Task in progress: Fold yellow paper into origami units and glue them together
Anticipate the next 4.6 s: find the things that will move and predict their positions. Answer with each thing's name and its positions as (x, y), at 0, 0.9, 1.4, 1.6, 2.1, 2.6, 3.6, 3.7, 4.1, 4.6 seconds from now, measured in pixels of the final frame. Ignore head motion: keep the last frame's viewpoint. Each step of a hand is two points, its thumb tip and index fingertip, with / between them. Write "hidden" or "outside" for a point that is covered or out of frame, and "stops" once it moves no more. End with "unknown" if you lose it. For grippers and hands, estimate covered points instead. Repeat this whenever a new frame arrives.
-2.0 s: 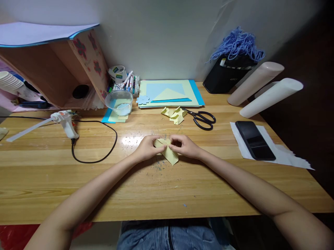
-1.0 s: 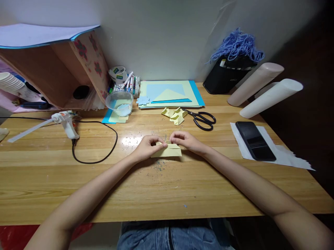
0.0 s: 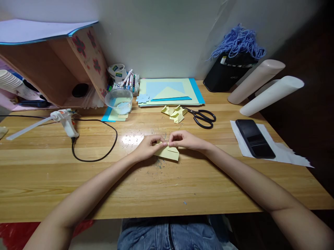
right hand: (170, 146)/(170, 146) (171, 144)/(172, 145) (171, 145)/(171, 147) (170, 145)/(171, 147) (171, 143)/(170, 146) (171, 144)/(171, 146) (168, 141)/(170, 141) stops

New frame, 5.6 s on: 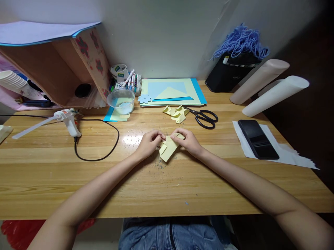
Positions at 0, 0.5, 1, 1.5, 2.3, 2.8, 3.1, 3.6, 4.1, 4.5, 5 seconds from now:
folded yellow paper: (170, 147) (170, 140) (170, 145) (170, 145) (170, 152) stops
left hand: (162, 137)/(165, 139) (166, 138)/(163, 142) (166, 140)/(164, 145) (165, 137)/(165, 142) (168, 147)/(166, 148) (167, 146)/(165, 149) (167, 145)/(165, 149) (168, 147)/(167, 149) (167, 146)/(166, 149) stops
right hand: (171, 137)/(173, 139) (174, 133)/(175, 134) (169, 140)/(171, 141) (170, 140)/(173, 141) (170, 145)/(171, 147) (170, 146)/(172, 147) (170, 145)/(171, 147) (170, 146)/(171, 147) (170, 146)/(171, 147) (170, 148)/(170, 148) (170, 145)/(171, 146)

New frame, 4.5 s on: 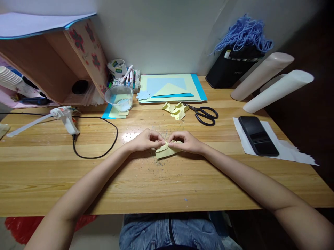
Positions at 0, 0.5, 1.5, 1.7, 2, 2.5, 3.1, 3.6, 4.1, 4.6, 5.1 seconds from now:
folded yellow paper: (168, 150) (167, 148) (171, 149) (170, 148) (171, 149) (169, 148) (168, 146) (166, 137) (168, 144) (166, 147) (164, 146)
left hand: (165, 144)/(164, 147) (165, 142)/(163, 145) (167, 142)/(165, 144) (168, 141)/(166, 144) (168, 142)/(167, 144) (167, 140)/(164, 142) (163, 138)/(161, 140) (161, 133)/(159, 140) (167, 138)/(161, 146) (165, 136)/(162, 144) (162, 133)/(160, 141)
right hand: (169, 145)/(169, 146) (169, 142)/(170, 143) (168, 140)/(171, 141) (169, 140)/(172, 141) (169, 140)/(172, 141) (168, 140)/(170, 139) (168, 140)/(169, 139) (172, 132)/(174, 133) (170, 136)/(171, 137) (172, 138)/(166, 134) (173, 140)/(162, 134)

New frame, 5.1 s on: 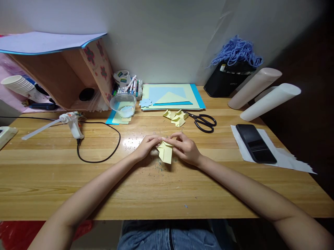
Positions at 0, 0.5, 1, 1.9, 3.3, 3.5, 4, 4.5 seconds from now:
folded yellow paper: (165, 151) (166, 149) (166, 150) (164, 152) (163, 144) (167, 151) (174, 151) (171, 142)
left hand: (163, 139)/(161, 147) (166, 142)/(164, 146) (166, 143)/(163, 147) (168, 147)/(162, 150) (166, 142)/(164, 144) (167, 145)/(166, 146) (169, 144)/(168, 151) (164, 139)/(165, 144)
right hand: (174, 146)/(163, 140) (174, 140)/(170, 139) (169, 144)/(173, 145) (169, 146)/(172, 147) (169, 144)/(174, 151) (170, 141)/(172, 144) (170, 142)/(171, 143) (176, 134)/(175, 137)

